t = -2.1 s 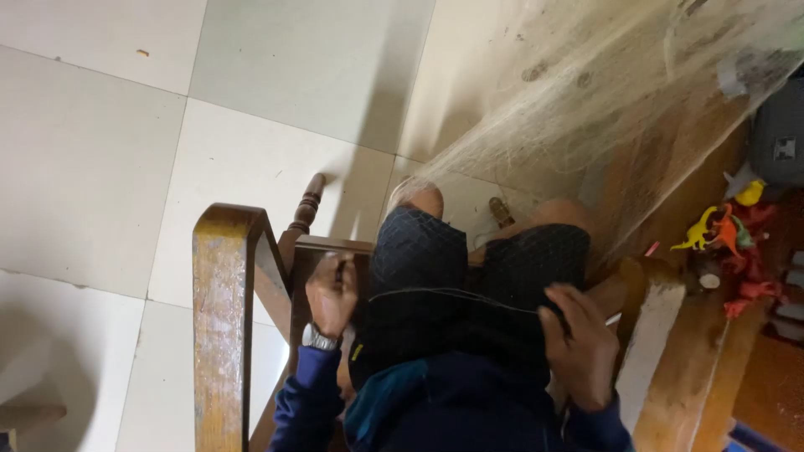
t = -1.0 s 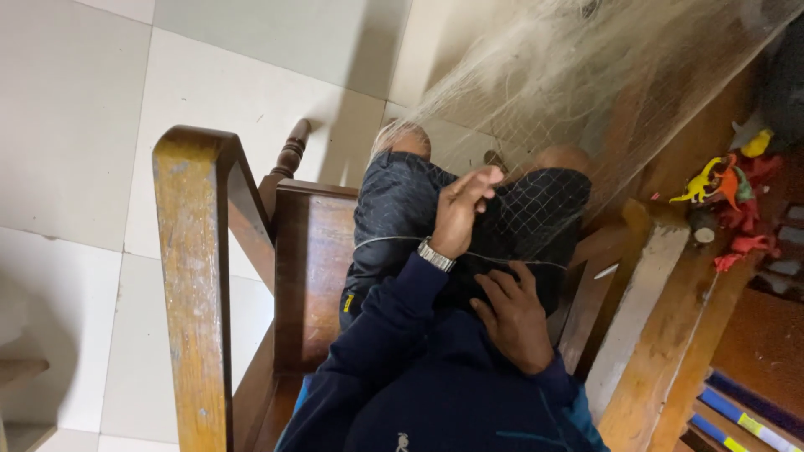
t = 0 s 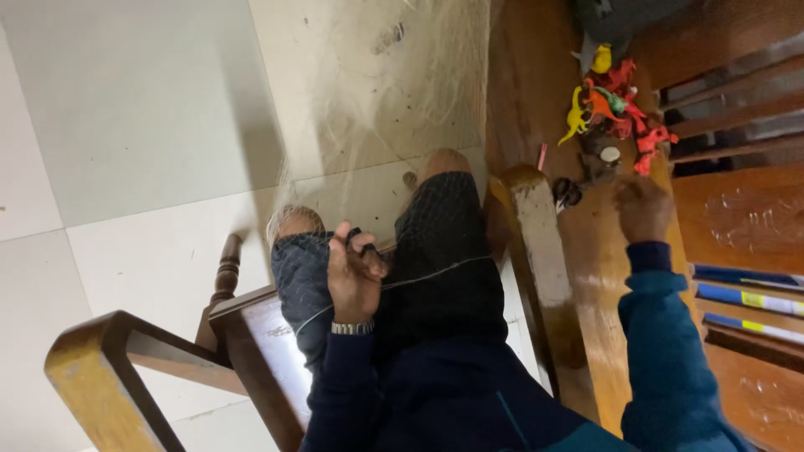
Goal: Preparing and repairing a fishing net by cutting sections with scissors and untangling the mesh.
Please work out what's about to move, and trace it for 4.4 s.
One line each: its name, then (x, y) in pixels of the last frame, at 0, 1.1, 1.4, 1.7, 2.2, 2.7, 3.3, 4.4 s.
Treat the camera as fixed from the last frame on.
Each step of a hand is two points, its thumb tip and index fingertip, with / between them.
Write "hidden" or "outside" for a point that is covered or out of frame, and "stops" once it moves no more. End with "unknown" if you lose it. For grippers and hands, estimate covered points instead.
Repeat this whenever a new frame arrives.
translucent white fishing net: (383, 119) (407, 81) (409, 91) (411, 104) (395, 122) (380, 116) (385, 114) (369, 126)
black-handled scissors: (562, 198) hidden hidden hidden hidden (600, 249) (424, 295) (391, 327)
left hand: (329, 245)/(346, 227) (388, 247)/(369, 192) (408, 245)/(398, 200) (407, 249)/(407, 221) (348, 247)/(353, 221) (343, 254)/(351, 248) (355, 243)/(377, 231) (340, 268)/(354, 270)
right hand: (624, 186)/(617, 182) (550, 228)/(546, 208) (566, 263)/(561, 244) (574, 260)/(569, 245) (594, 268)/(588, 255) (604, 295)/(564, 272) (433, 339)/(429, 308) (406, 356)/(410, 331)

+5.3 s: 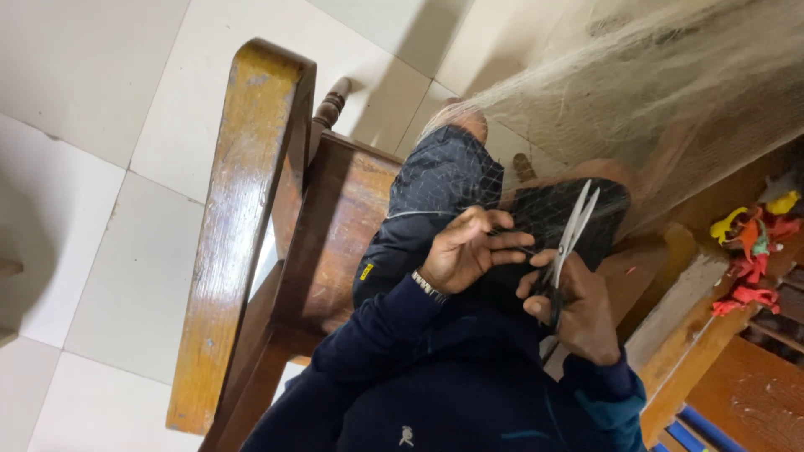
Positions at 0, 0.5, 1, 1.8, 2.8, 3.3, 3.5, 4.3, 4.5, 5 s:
translucent white fishing net: (622, 113) (630, 105) (644, 104) (642, 110) (665, 100) (664, 98) (665, 96) (652, 96) stops
black-handled scissors: (559, 261) (539, 301) (509, 280) (553, 342) (575, 287) (569, 281) (570, 281) (554, 288) (548, 302) (516, 299)
left hand: (474, 219)/(485, 228) (477, 216)/(486, 228) (472, 220)/(484, 231) (490, 220)/(505, 222) (501, 222)/(508, 228) (488, 209)/(494, 213) (491, 213)/(494, 219) (484, 214)/(492, 219) (484, 216)/(494, 221) (475, 204)/(485, 207)
right hand: (524, 298)/(533, 264) (524, 338)/(520, 309) (504, 312)/(498, 296) (548, 385)/(528, 351) (555, 321)/(547, 288) (552, 316)/(542, 285) (549, 317)/(543, 285) (541, 324)/(534, 290) (544, 340)/(526, 305) (545, 336)/(494, 321)

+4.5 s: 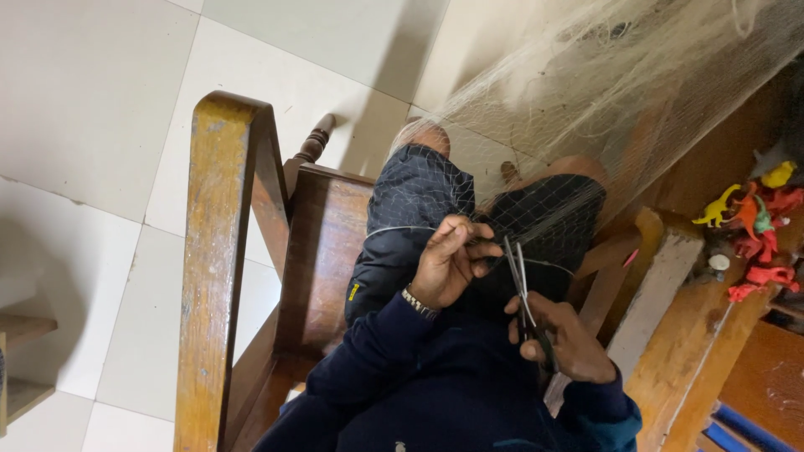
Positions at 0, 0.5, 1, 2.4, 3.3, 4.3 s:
translucent white fishing net: (597, 100) (591, 96) (596, 98) (576, 113) (587, 111) (594, 113)
black-handled scissors: (526, 305) (491, 304) (483, 280) (545, 327) (506, 308) (501, 299)
left hand: (457, 227)/(468, 230) (446, 216)/(455, 218) (446, 205)/(456, 208) (487, 253)/(491, 251) (478, 246)/(480, 247) (484, 252)/(485, 252)
right hand: (522, 343)/(510, 310) (517, 337)/(477, 328) (512, 305)/(465, 302) (576, 367)/(524, 344) (530, 332)/(490, 326) (501, 323)/(483, 315)

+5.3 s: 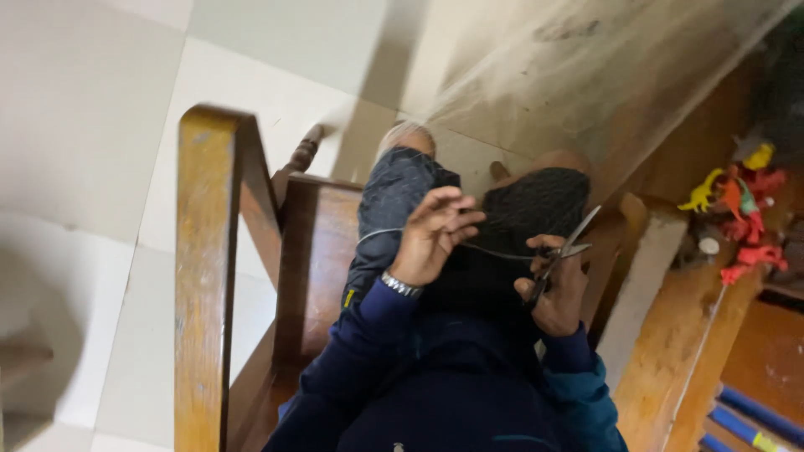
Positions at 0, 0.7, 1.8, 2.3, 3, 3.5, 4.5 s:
translucent white fishing net: (590, 94) (597, 95) (569, 95) (572, 93) (580, 105) (583, 98) (594, 86)
black-handled scissors: (559, 255) (601, 296) (672, 285) (455, 293) (531, 329) (537, 320) (532, 296)
left hand: (450, 210)/(455, 192) (444, 233)/(455, 212) (422, 256)/(433, 262) (419, 258)/(429, 260) (402, 280)/(413, 283) (445, 232)/(455, 221) (432, 192)/(437, 198)
right hand: (521, 276)/(544, 236) (555, 321)/(578, 272) (606, 301)/(642, 262) (447, 333)/(454, 270) (496, 358)/(504, 299) (503, 357)/(506, 297) (496, 322)/(505, 283)

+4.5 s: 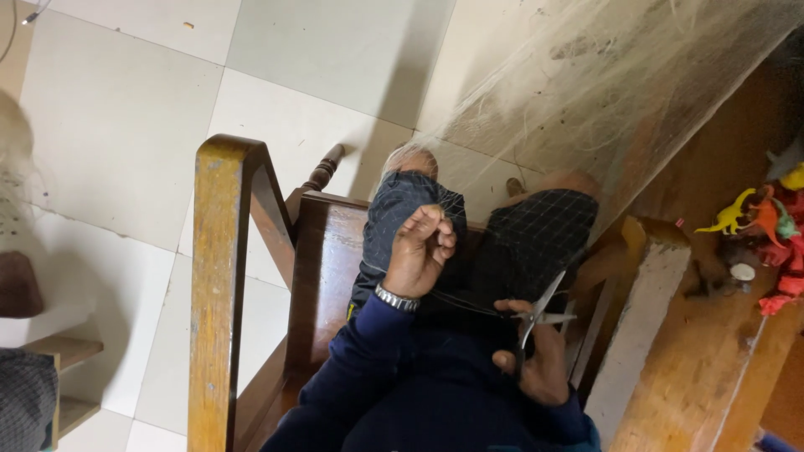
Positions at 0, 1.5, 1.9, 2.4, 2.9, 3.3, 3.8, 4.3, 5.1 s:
translucent white fishing net: (597, 107) (566, 82) (583, 86) (588, 91) (570, 91) (589, 78) (599, 92) (595, 91) (602, 91)
black-handled scissors: (534, 319) (555, 288) (546, 295) (539, 294) (532, 280) (544, 309) (545, 301) (569, 325) (578, 322)
left hand: (432, 212)/(437, 218) (432, 265)/(441, 253) (390, 247)/(405, 239) (372, 247)/(390, 239) (357, 268)/(375, 262) (371, 281)/(389, 285) (416, 138)/(398, 104) (423, 125)/(423, 125) (447, 244)/(465, 248)
right hand: (494, 344)/(508, 303) (515, 303)/(538, 279) (511, 312)/(530, 285) (499, 313)/(520, 281) (501, 300)/(518, 271) (506, 324)/(527, 295) (504, 317)/(526, 292) (538, 337)/(551, 310) (534, 340)/(553, 306)

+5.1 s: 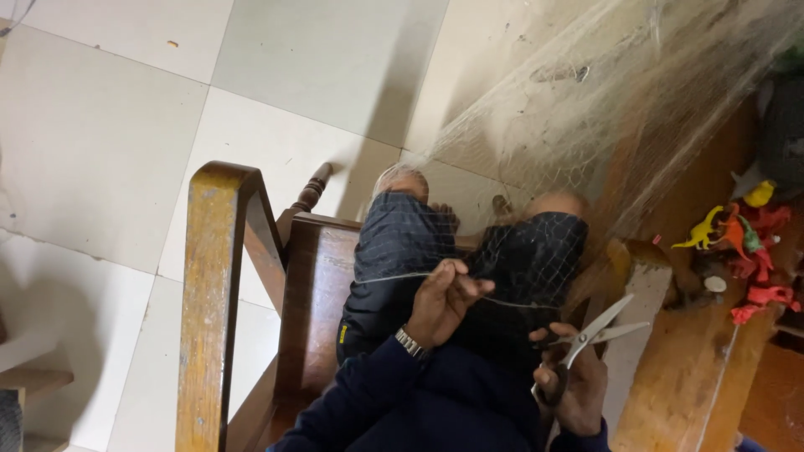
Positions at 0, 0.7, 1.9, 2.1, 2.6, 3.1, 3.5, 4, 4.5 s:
translucent white fishing net: (597, 119) (577, 126) (573, 127) (570, 125) (558, 126) (567, 137) (551, 140) (554, 133) (544, 131)
black-handled scissors: (580, 342) (752, 355) (661, 215) (658, 215) (687, 262) (736, 340) (556, 321) (544, 316) (532, 306)
left hand: (448, 265)/(465, 269) (439, 281)/(457, 283) (435, 273)/(454, 273) (436, 273)/(453, 274) (438, 274)/(453, 272) (436, 282)/(452, 282) (433, 285)/(448, 285) (437, 288)/(451, 287) (441, 289)/(455, 289)
right hand: (539, 360)/(554, 325) (704, 328)/(731, 321) (650, 202)/(663, 201) (651, 197)/(655, 197) (702, 227)/(686, 223) (710, 369)/(691, 360) (573, 358)/(553, 342) (540, 356)/(549, 338) (524, 339)/(540, 337)

